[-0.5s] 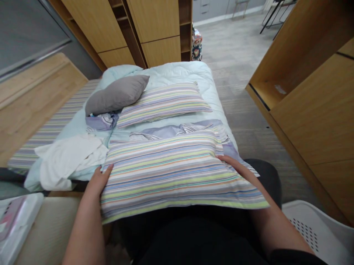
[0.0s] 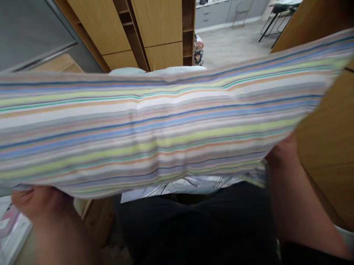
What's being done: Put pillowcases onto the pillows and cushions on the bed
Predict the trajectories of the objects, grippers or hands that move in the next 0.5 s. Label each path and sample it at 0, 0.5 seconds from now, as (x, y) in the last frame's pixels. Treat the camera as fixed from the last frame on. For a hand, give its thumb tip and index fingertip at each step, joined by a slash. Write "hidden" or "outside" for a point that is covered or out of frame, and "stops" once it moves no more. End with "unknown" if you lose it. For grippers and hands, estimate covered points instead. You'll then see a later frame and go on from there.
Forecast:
multicolor striped pillowcase: (171, 129) (188, 171)
right hand: (250, 131)/(250, 123) (250, 169)/(244, 161)

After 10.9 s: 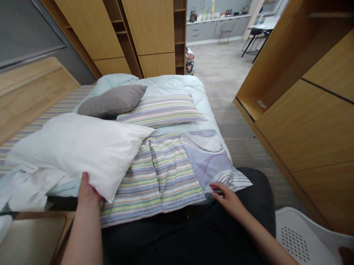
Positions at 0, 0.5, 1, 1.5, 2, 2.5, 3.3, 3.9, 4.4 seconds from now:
multicolor striped pillowcase: (155, 178) (144, 177) (149, 177) (150, 178) (167, 173) (172, 165) (172, 171) (167, 139) (167, 139)
white pillow: (83, 147) (69, 142) (52, 136) stops
right hand: (212, 192)/(209, 185) (190, 186)/(190, 177) (192, 188)/(187, 181) (179, 155)/(177, 152) (230, 148)/(227, 140) (225, 165)/(226, 153) (239, 169)/(238, 166) (207, 134)/(208, 128) (197, 116)/(198, 116)

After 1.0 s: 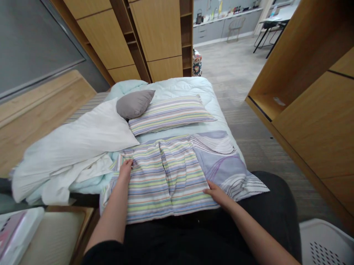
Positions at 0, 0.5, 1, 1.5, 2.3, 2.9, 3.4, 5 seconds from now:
multicolor striped pillowcase: (159, 179) (160, 180) (177, 175) (182, 168) (182, 173) (176, 141) stops
left hand: (132, 159)/(132, 160) (128, 171)/(123, 170) (90, 158)/(90, 158) (127, 173)/(129, 177) (121, 199)/(120, 194) (173, 170)/(172, 163) (174, 170)/(173, 162) unknown
right hand: (203, 192)/(197, 184) (188, 157)/(186, 154) (242, 150)/(239, 142) (238, 168)/(239, 156) (254, 174)/(253, 170) (217, 136)/(219, 129) (206, 117)/(207, 117) unknown

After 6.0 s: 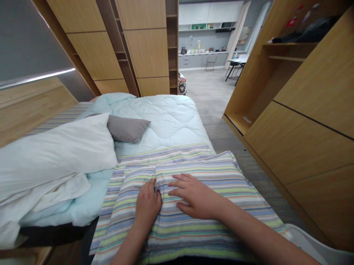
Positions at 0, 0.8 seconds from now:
left hand: (157, 189)/(157, 180) (143, 182)/(136, 172)
right hand: (178, 202)/(170, 193) (162, 202)/(162, 196)

